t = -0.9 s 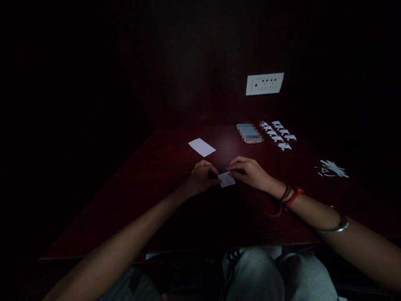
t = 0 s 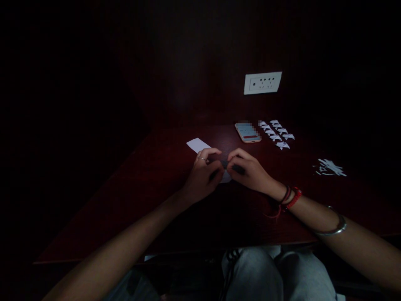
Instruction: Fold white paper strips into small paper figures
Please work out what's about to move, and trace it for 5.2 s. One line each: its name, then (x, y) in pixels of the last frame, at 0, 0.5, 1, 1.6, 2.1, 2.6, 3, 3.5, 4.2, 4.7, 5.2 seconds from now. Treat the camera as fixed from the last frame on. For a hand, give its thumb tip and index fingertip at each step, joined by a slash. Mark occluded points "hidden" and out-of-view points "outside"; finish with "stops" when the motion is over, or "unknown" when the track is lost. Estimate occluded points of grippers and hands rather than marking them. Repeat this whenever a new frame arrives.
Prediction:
white folded paper strip: (226, 176) (224, 174) (226, 175) (235, 167) (226, 171) (224, 170) (224, 174) (229, 173) (229, 168) (228, 169) (224, 169)
left hand: (221, 172)/(223, 174) (221, 170)/(222, 173) (224, 173)/(225, 174) (211, 162)/(212, 163) (218, 171)/(219, 173) (218, 168)/(220, 172) (217, 170)/(217, 173) (221, 172)/(222, 175) (221, 172)/(225, 165) (226, 175)/(225, 165) (216, 162)/(217, 165)
right hand: (232, 171)/(230, 173) (231, 171)/(228, 171) (230, 172)/(227, 172) (239, 158)/(238, 161) (228, 177)/(224, 168) (227, 182)/(228, 173) (230, 181)/(229, 178) (235, 166)/(234, 168) (236, 163)/(233, 157) (234, 163)/(231, 161) (232, 165)/(231, 162)

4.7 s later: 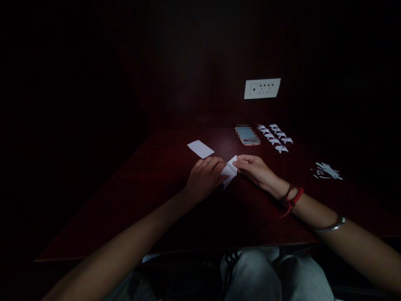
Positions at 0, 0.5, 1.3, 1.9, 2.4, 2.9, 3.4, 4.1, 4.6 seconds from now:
white folded paper strip: (229, 171) (225, 170) (226, 165) (226, 168) (230, 177) (226, 181) (226, 181) (224, 172) (224, 173)
left hand: (227, 176)/(226, 167) (218, 163)/(219, 166) (222, 174)/(223, 168) (221, 176)/(221, 174) (217, 184)/(230, 187) (209, 190)/(225, 196) (210, 193)/(226, 191) (214, 173)/(219, 170) (218, 176)/(221, 167)
right hand: (235, 164)/(232, 163) (233, 167)/(232, 164) (235, 165)/(230, 163) (233, 171)/(227, 162) (236, 178)/(230, 171) (234, 189)/(228, 171) (234, 183)/(226, 169) (233, 178)/(225, 170) (232, 172)/(226, 165)

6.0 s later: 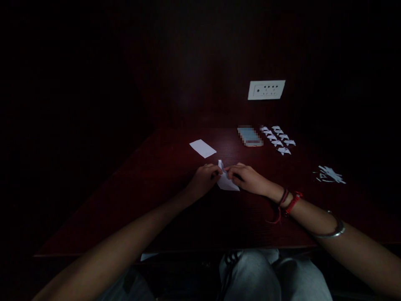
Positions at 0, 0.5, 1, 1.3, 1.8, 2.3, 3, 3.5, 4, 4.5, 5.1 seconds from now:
white folded paper strip: (226, 178) (228, 176) (228, 178) (227, 178) (226, 180) (226, 181) (229, 179) (227, 173) (228, 175) (227, 175) (226, 165)
left hand: (220, 176)/(223, 176) (221, 176)/(224, 176) (222, 174)/(221, 161) (219, 171)/(224, 162) (220, 170)/(222, 169) (215, 174)/(221, 173) (221, 172)/(225, 169) (219, 171)/(222, 169) (221, 171)/(224, 166) stops
right hand: (235, 178)/(230, 181) (230, 167)/(225, 155) (229, 173)/(224, 165) (230, 168)/(224, 168) (229, 169)/(226, 169) (226, 177)/(226, 175) (231, 174)/(227, 167) (234, 170)/(226, 168) (233, 172)/(226, 169) (233, 173)/(225, 172) (229, 173)/(224, 169)

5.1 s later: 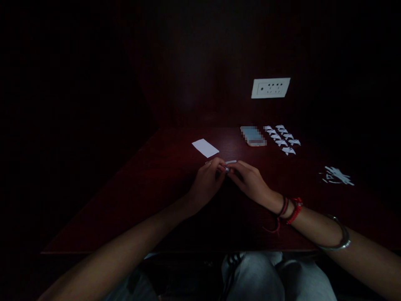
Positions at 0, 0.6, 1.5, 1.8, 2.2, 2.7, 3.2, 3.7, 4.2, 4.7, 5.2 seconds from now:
white folded paper strip: (229, 166) (229, 162) (228, 167) (229, 167) (229, 166) (220, 156) (224, 158) (228, 157) (244, 179) (230, 163) (227, 163)
left hand: (224, 171)/(227, 168) (225, 172)/(228, 169) (226, 171)/(228, 168) (227, 173)/(229, 169) (227, 173)/(228, 172) (211, 164)/(211, 157) (215, 161)/(215, 156) (217, 163)/(221, 161) (232, 175)/(238, 170) (226, 164)/(226, 165) (227, 167)/(224, 164)
right hand: (232, 174)/(226, 171) (233, 173)/(228, 175) (231, 173)/(227, 169) (231, 173)/(228, 173) (232, 171)/(230, 173) (235, 169)/(230, 164) (236, 165)/(232, 159) (240, 161)/(236, 155) (243, 170)/(233, 166) (236, 171)/(225, 158) (233, 175)/(225, 159)

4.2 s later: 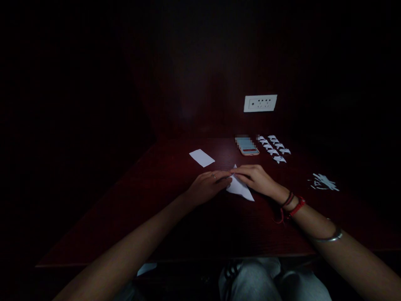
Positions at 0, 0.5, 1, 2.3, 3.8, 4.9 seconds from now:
white folded paper strip: (239, 186) (225, 171) (222, 171) (229, 181) (230, 185) (225, 177)
left hand: (227, 182)/(233, 177) (222, 172)/(222, 173) (223, 175)/(220, 172) (224, 182)/(226, 183) (226, 179)/(224, 177) (218, 178)/(224, 170)
right hand: (237, 177)/(228, 173) (231, 178)/(221, 166) (228, 182)/(220, 167) (230, 178)/(226, 177) (228, 178)/(227, 178) (233, 178)/(231, 169)

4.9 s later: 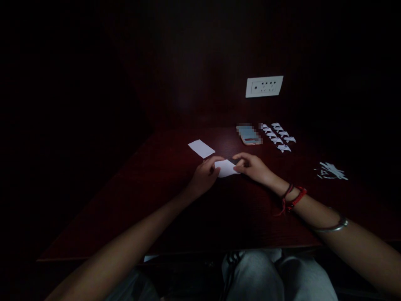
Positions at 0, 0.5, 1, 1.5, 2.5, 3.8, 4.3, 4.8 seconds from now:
white folded paper strip: (226, 168) (232, 176) (230, 174) (231, 172) (230, 175) (231, 179) (231, 179) (227, 178)
left hand: (219, 169)/(225, 161) (223, 181)/(226, 176) (225, 180)/(223, 175) (224, 179)/(228, 171) (229, 180)/(232, 160) (227, 180)/(228, 176) (229, 181)/(228, 180) (223, 172)/(223, 173)
right hand: (235, 168)/(232, 160) (237, 181)/(230, 171) (237, 173)/(233, 165) (237, 169)/(234, 157) (234, 172)/(229, 160) (236, 172)/(231, 173) (235, 174)/(231, 171) (231, 171)/(228, 168)

